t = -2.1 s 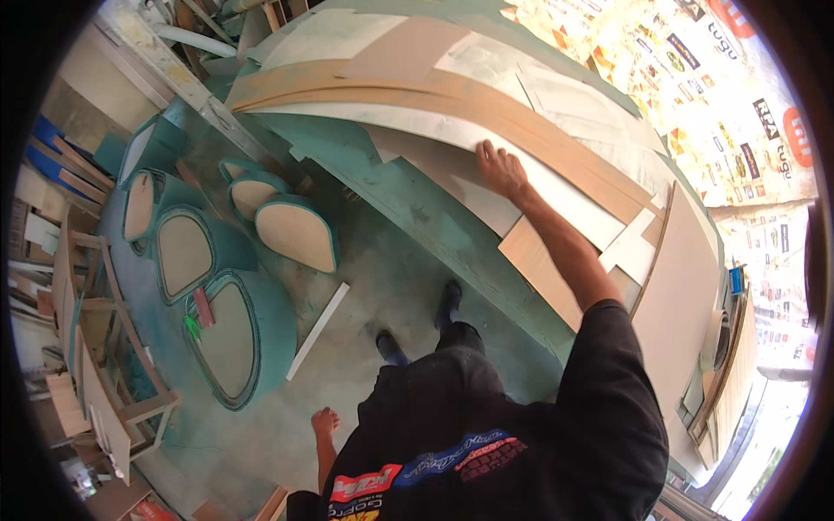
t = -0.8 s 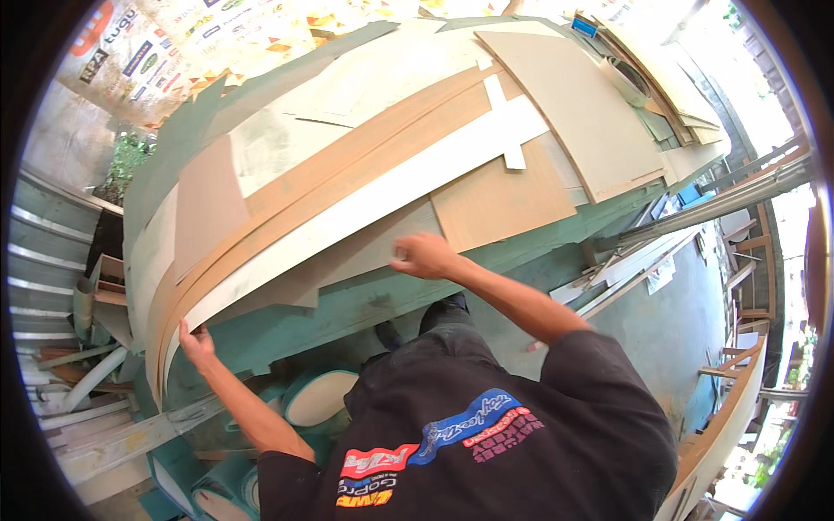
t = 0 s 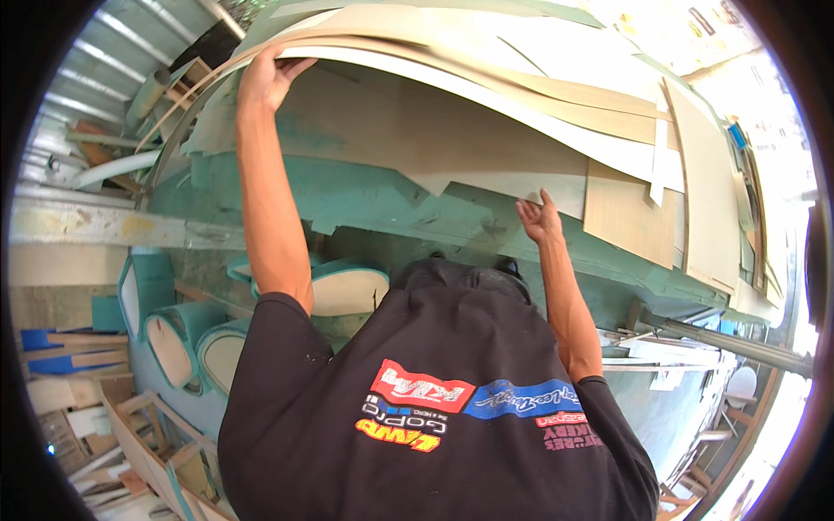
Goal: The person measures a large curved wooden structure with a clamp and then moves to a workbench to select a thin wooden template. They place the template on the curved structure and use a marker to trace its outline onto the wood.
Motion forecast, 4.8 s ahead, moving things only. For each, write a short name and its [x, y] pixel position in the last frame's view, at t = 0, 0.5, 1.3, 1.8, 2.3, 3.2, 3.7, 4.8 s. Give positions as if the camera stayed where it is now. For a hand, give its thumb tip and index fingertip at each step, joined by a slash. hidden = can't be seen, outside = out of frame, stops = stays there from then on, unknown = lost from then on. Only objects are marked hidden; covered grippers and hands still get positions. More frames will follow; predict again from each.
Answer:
long beige laminate strip: [489, 176] [490, 188] [512, 237] [502, 235] [502, 252] [538, 277] [558, 309] [616, 504]
bunch of white and tan veneer strips: [450, 72] [442, 71] [650, 145] [639, 143] [524, 121] [689, 240] stops
left hand: [281, 46]/[292, 40] [283, 37]/[297, 30] [256, 86]/[269, 82] [267, 123]/[274, 122] [316, 174]/[319, 185] [413, 179]/[413, 189] [510, 261]/[484, 260] [617, 444]/[609, 437]
right hand: [541, 190]/[531, 195] [541, 210]/[535, 207] [493, 245]/[481, 241] [495, 246]/[487, 244] [520, 260]/[506, 259] [509, 281]/[504, 274] [581, 340]/[575, 330] outside

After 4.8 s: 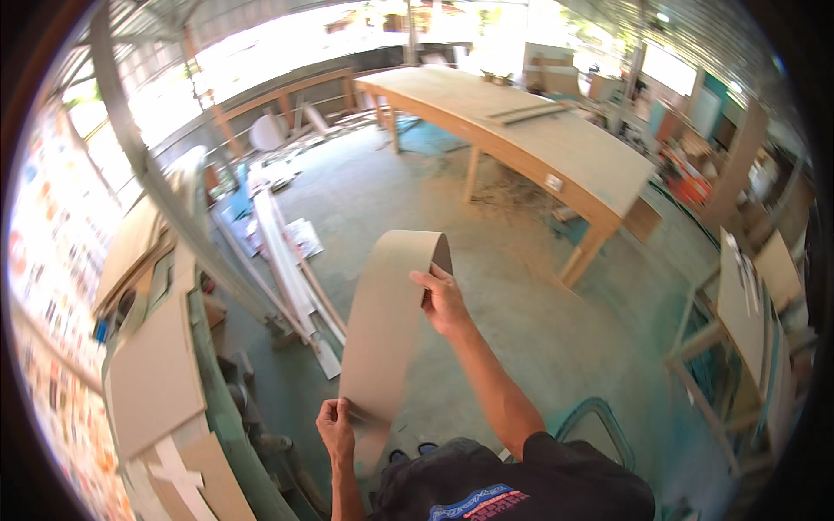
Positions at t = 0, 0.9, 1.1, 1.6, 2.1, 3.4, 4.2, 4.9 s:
long beige laminate strip: [388, 306] [468, 311] [462, 319] [466, 303] [436, 331] [386, 298] [415, 215] [454, 291]
left hand: [343, 397]/[348, 408] [406, 419]/[412, 423] [366, 369]/[367, 370] [414, 306]/[410, 320] [411, 319]/[399, 336] [347, 299]/[344, 343] [395, 254]/[388, 276] [426, 344]/[438, 353]
right hand: [418, 273]/[413, 263] [550, 311]/[542, 304] [535, 312]/[531, 304] [531, 291]/[525, 285] [456, 324]/[455, 312] [397, 314]/[393, 305] [447, 234]/[442, 234] [480, 338]/[466, 344]

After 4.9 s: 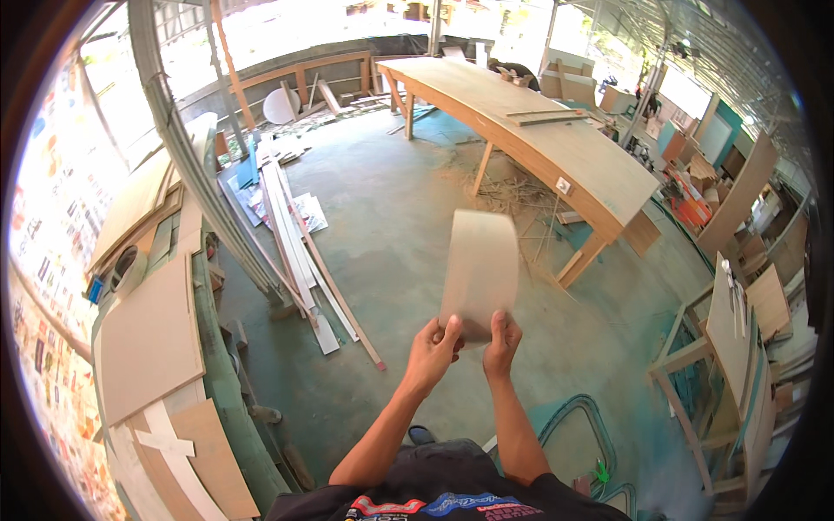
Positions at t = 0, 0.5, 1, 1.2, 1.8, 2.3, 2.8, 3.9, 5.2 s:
long beige laminate strip: [480, 267] [433, 326] [441, 359] [451, 366] [450, 359] [443, 357] [454, 341] [400, 314] [320, 349]
beige laminate offcut with dark back: hidden hidden hidden hidden hidden hidden [409, 387] [88, 324] hidden
left hand: [451, 315]/[457, 326] [414, 378]/[428, 389] [423, 402]/[434, 415] [432, 404]/[442, 415] [435, 398]/[447, 411] [430, 404]/[440, 416] [411, 408]/[413, 408] unknown
right hand: [502, 313]/[485, 319] [462, 372]/[452, 386] [457, 393]/[451, 406] [466, 395]/[455, 403] [467, 395]/[462, 398] [464, 396]/[457, 399] [508, 366]/[497, 362] [443, 297]/[438, 301] [335, 334]/[335, 338]

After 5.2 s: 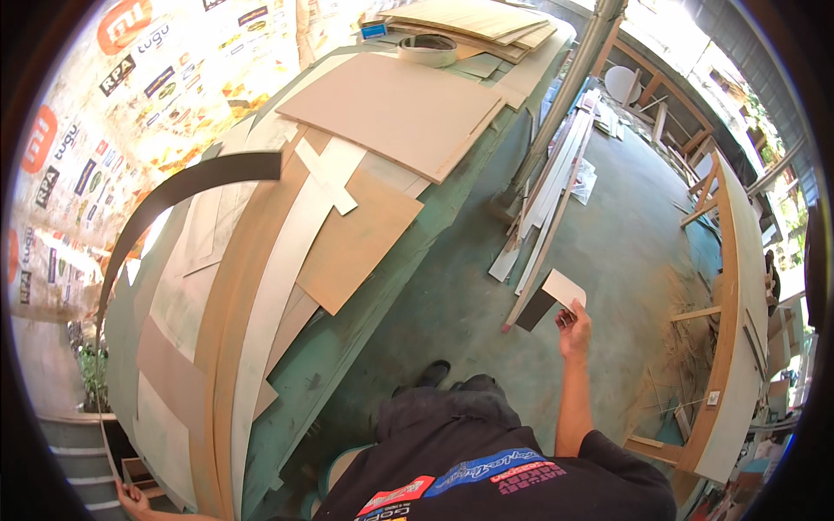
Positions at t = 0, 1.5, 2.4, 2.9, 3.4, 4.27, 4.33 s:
long beige laminate strip: [554, 292] [631, 411] [711, 495] hidden hidden hidden hidden
left hand: [117, 474]/[118, 471] [535, 329]/[535, 355] [711, 489]/[706, 493] outside unknown
right hand: [578, 300]/[571, 300] [644, 495]/[636, 494] outside outside outside outside outside

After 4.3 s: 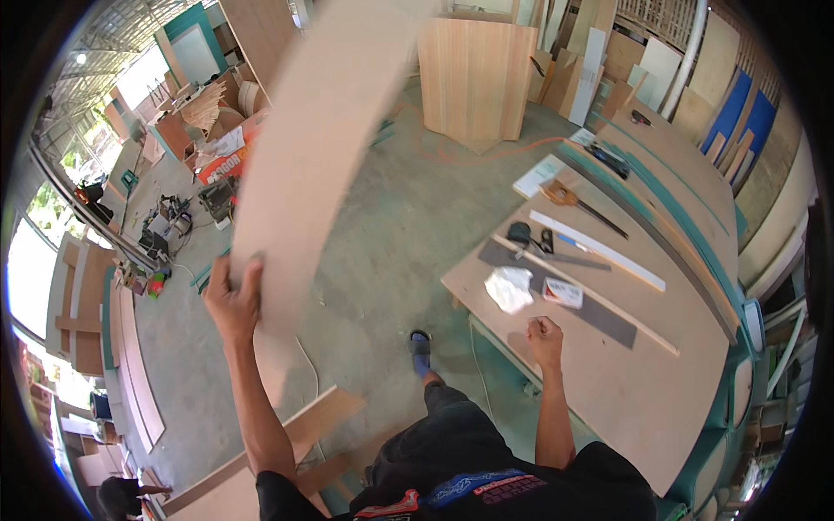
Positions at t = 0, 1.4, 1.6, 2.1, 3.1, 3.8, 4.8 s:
long beige laminate strip: [306, 163] [418, 126] [433, 107] [446, 72] [439, 69] [431, 76] [439, 91]
small blue and black marker: [547, 241] [548, 261] [549, 274] [547, 285] hidden [495, 73] [479, 85]
left hand: [252, 259]/[240, 270] [400, 111]/[390, 109] [412, 102]/[401, 98] [437, 70]/[427, 66] [450, 66]/[442, 64] [453, 73]/[450, 72] [428, 76]/[420, 83]
right hand: [532, 321]/[528, 326] [552, 277]/[559, 286] [563, 289]/[566, 302] [573, 308]/[568, 320] [609, 267]/[609, 278] [495, 78]/[502, 90] [483, 86]/[485, 102]

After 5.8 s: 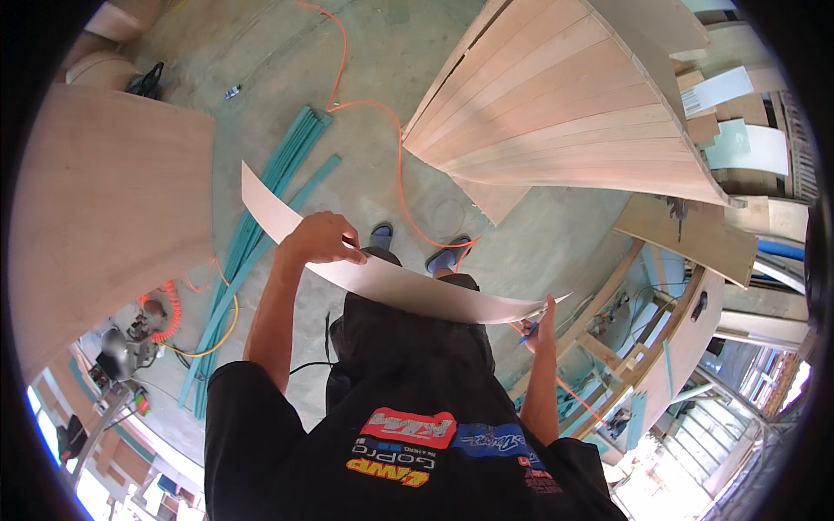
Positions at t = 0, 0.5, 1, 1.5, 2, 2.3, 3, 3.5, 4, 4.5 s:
long beige laminate strip: [397, 288] [389, 244] [434, 215] [535, 224] [581, 202] [587, 209] [582, 203] [584, 208] [600, 212] [605, 229]
small blue and black marker: [528, 333] [513, 345] [552, 308] [593, 239] [614, 211] [624, 208] [626, 204] [628, 210] [650, 198] [658, 206]
left hand: [362, 258]/[351, 249] [384, 223]/[371, 212] [389, 174]/[378, 170] [423, 201]/[417, 198] [452, 174]/[451, 171] [447, 187]/[446, 183] [437, 192]/[436, 189] [436, 190]/[432, 185] [434, 222]/[431, 218] [454, 254]/[450, 249]
right hand: [554, 294]/[535, 304] [544, 317]/[522, 321] [589, 290]/[571, 287] [630, 224]/[621, 221] [640, 199]/[629, 195] [632, 201]/[625, 197] [634, 196]/[628, 196] [637, 203]/[628, 200] [660, 193]/[649, 192] [662, 195]/[654, 193]

